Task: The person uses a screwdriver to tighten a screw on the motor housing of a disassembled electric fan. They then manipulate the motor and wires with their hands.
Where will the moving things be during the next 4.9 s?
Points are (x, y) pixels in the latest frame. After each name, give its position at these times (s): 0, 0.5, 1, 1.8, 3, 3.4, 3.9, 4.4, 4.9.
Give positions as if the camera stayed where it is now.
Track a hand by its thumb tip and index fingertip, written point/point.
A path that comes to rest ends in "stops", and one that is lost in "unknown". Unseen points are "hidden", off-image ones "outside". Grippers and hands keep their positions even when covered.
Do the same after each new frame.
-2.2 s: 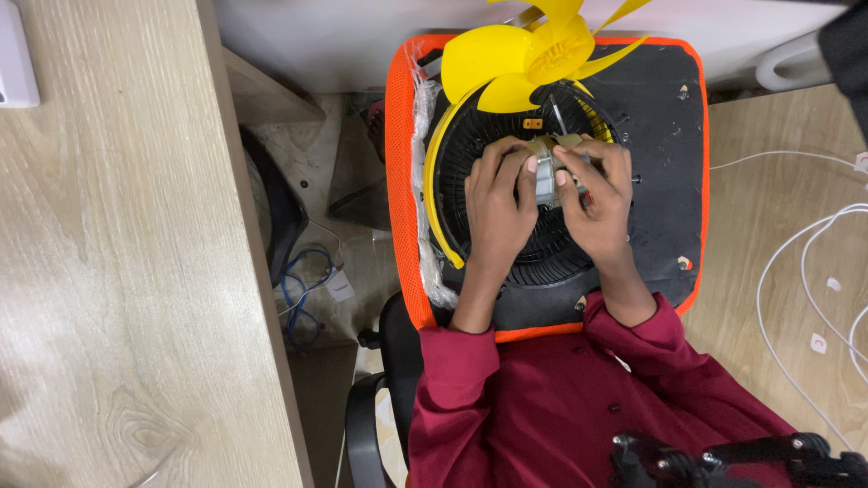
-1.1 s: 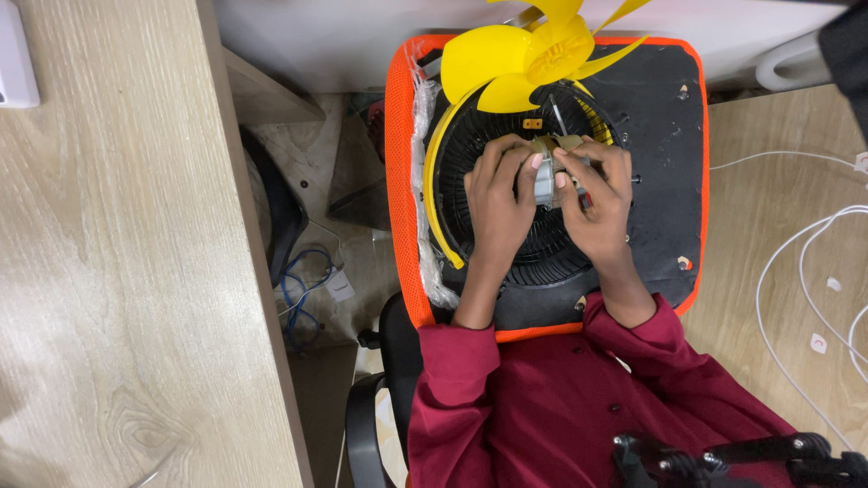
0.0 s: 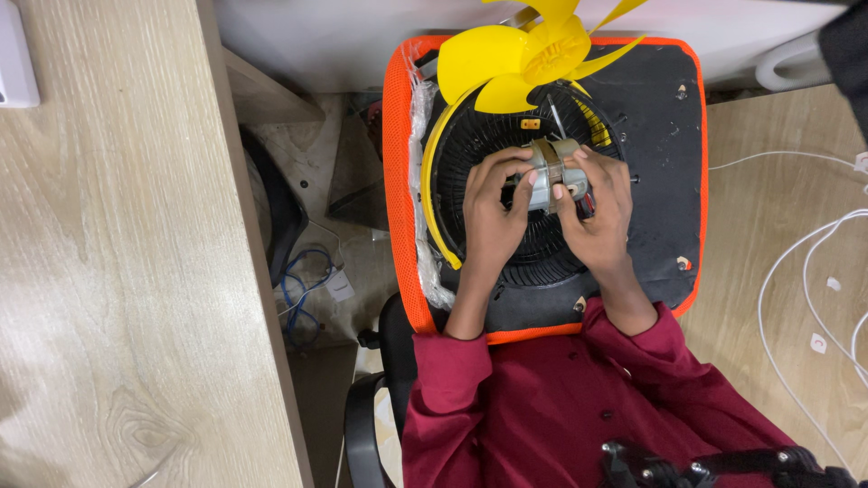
left hand: (532, 177)/(530, 168) (532, 172)/(530, 160) (537, 173)/(529, 165) (533, 178)/(529, 162) (537, 171)/(532, 157) (534, 169)/(535, 154) (536, 164)/(529, 155) (515, 196)/(514, 192) (532, 176)/(534, 165)
right hand: (558, 186)/(577, 153) (560, 182)/(574, 155) (563, 180)/(572, 154) (561, 181)/(570, 155) (561, 181)/(571, 155) (562, 182)/(572, 158) (562, 177)/(571, 150) (535, 214)/(538, 159) (539, 189)/(548, 159)

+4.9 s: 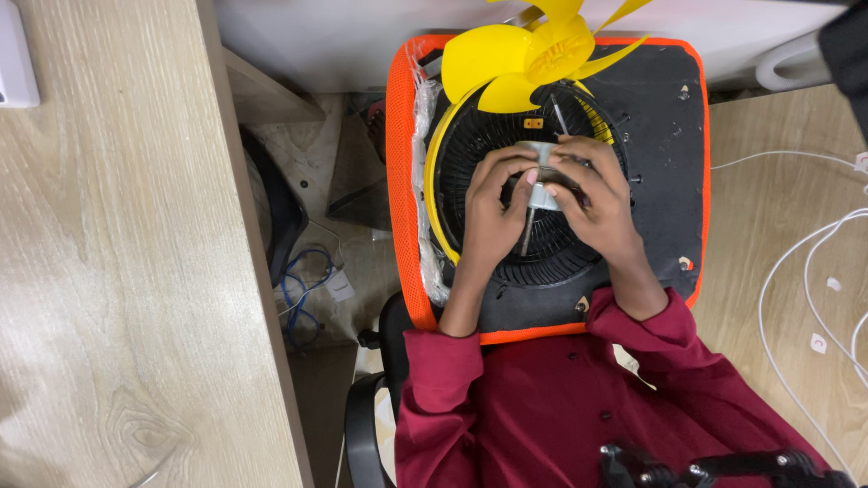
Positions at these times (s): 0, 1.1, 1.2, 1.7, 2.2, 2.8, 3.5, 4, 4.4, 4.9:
silver metal fan motor: (542, 175) (542, 172) (542, 166) (543, 165) (549, 156) (548, 147) (545, 140) (543, 146) (548, 160) (547, 152)
left hand: (533, 174)/(535, 163) (521, 190)/(535, 167) (538, 196)/(545, 177) (534, 211)/(557, 181) (552, 205)/(571, 174) (550, 186)/(561, 157) (547, 179)/(554, 153) (562, 192)/(558, 167) (574, 206)/(567, 175) (568, 191)/(556, 164)
right hand: (540, 187)/(549, 157) (556, 186)/(557, 179) (563, 172)/(564, 165) (567, 170)/(564, 166) (594, 166)/(588, 159) (578, 179)/(591, 172) (566, 166)/(578, 154) (567, 172)/(582, 163) (575, 184)/(597, 173) (567, 176)/(582, 171)

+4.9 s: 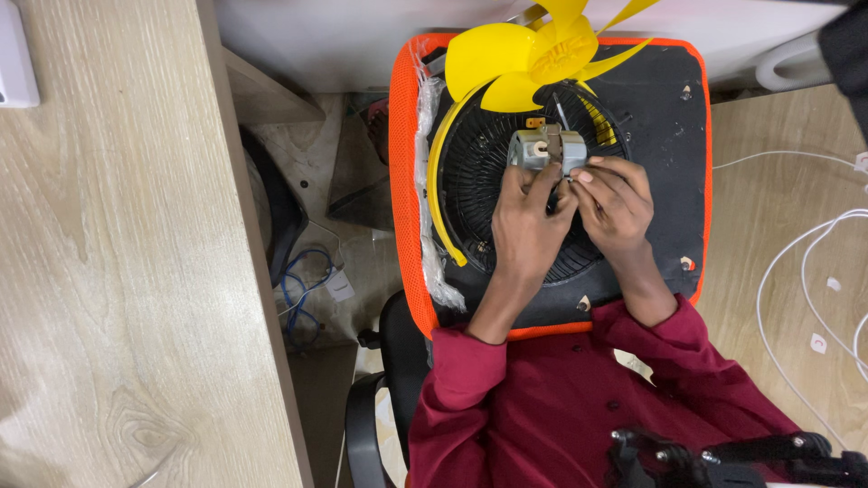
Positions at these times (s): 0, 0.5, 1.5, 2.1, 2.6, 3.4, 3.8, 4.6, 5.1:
silver metal fan motor: (548, 152) (544, 149) (543, 150) (544, 149) (550, 159) (543, 180) (559, 180) (544, 179) (542, 181)
red and black screwdriver: (564, 123) (564, 123) (564, 123) (564, 123) (564, 123) (564, 123) (564, 123) (618, 160) (624, 149)
left hand: (569, 190)/(557, 163) (561, 186)/(549, 164) (562, 187)/(547, 167) (561, 187)/(549, 165) (557, 194)/(550, 172) (514, 181)/(509, 167) (560, 191)/(545, 153) (550, 198)/(529, 163) (548, 199)/(530, 164)
right hand: (568, 176)/(583, 171) (565, 178)/(569, 170) (570, 179)/(572, 162) (580, 184)/(571, 170) (594, 159)/(589, 133) (585, 161)/(584, 147) (599, 172)/(586, 160) (609, 165)/(609, 130) (631, 160)/(602, 131)

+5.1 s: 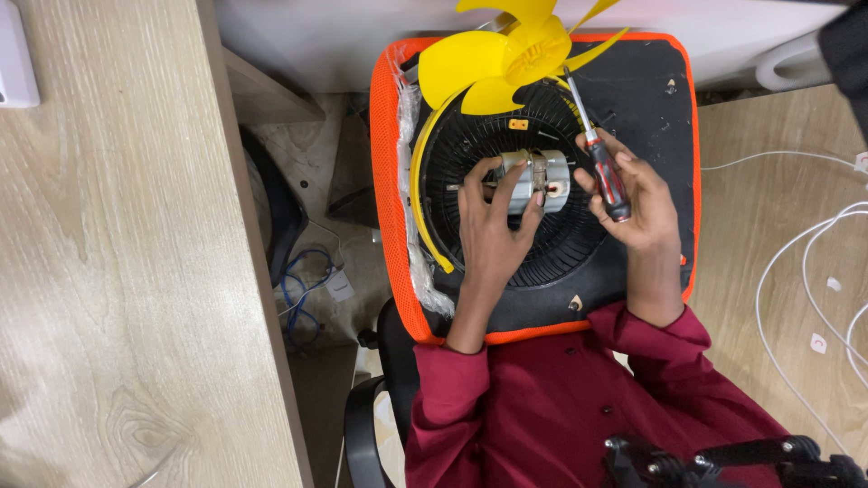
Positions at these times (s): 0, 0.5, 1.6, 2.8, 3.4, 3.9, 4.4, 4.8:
red and black screwdriver: (598, 152) (624, 143) (643, 144) (635, 139) (629, 138) (634, 140) stops
left hand: (540, 200)/(522, 165) (534, 203)/(515, 167) (535, 203)/(517, 168) (534, 203)/(512, 167) (529, 201)/(504, 164) (531, 202)/(505, 167) stops
right hand: (623, 161)/(595, 132) (625, 176)/(674, 146) (692, 137)/(723, 122) (668, 140)/(717, 115) (659, 142)/(711, 115) (664, 138)/(727, 112) (668, 141)/(729, 117) (673, 141)/(737, 116)

